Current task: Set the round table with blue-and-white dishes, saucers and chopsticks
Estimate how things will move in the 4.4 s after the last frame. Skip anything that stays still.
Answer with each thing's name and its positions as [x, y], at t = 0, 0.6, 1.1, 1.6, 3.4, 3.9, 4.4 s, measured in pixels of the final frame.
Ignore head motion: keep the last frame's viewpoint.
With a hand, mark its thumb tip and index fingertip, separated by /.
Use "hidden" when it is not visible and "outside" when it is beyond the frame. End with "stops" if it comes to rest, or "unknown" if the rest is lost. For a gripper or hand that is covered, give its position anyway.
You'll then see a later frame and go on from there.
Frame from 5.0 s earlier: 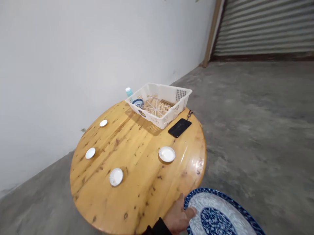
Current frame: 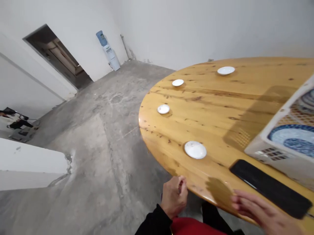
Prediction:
left hand: [184, 184]/[188, 183] [128, 181]/[132, 180] [118, 140]/[122, 142] [116, 120]/[119, 124] [187, 64]/[186, 67] [221, 62]/[219, 65] [225, 64]/[226, 67]

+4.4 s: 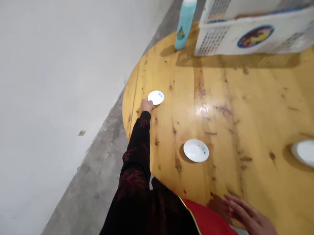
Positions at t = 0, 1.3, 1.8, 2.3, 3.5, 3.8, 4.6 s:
small white saucer: [156, 97] [195, 147] [191, 147] [224, 182] outside outside [291, 145]
left hand: [151, 102]/[152, 102] [186, 143]/[184, 140] [184, 143]/[183, 147] [216, 178]/[216, 183] outside outside [295, 148]/[289, 146]
right hand: [228, 199]/[223, 198] [206, 153]/[207, 151] [202, 155]/[197, 152] [248, 194]/[236, 189] outside outside outside/[301, 135]

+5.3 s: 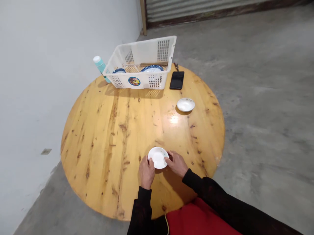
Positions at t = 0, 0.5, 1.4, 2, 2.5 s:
small white saucer: [158, 157] [222, 162] [261, 125] [201, 101] [190, 104]
left hand: [150, 158]/[153, 160] [207, 161]/[210, 163] [250, 128]/[254, 133] [195, 106]/[196, 108] [187, 108]/[183, 109]
right hand: [166, 157]/[164, 156] [235, 162]/[225, 159] [273, 124]/[262, 124] [206, 100]/[201, 101] [195, 100]/[188, 101]

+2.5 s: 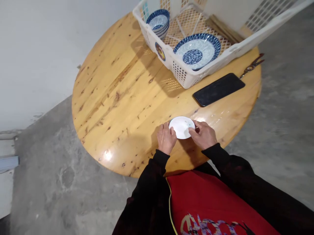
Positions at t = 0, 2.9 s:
small white saucer: [182, 127] outside
left hand: [171, 129]/[170, 125] outside
right hand: [190, 128]/[189, 122] outside

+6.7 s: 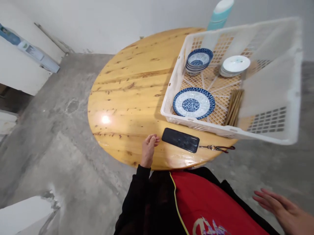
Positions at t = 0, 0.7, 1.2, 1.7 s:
left hand: [156, 135]/[157, 136] [205, 191]/[202, 191] [192, 213]/[189, 210] [163, 195]/[164, 193]

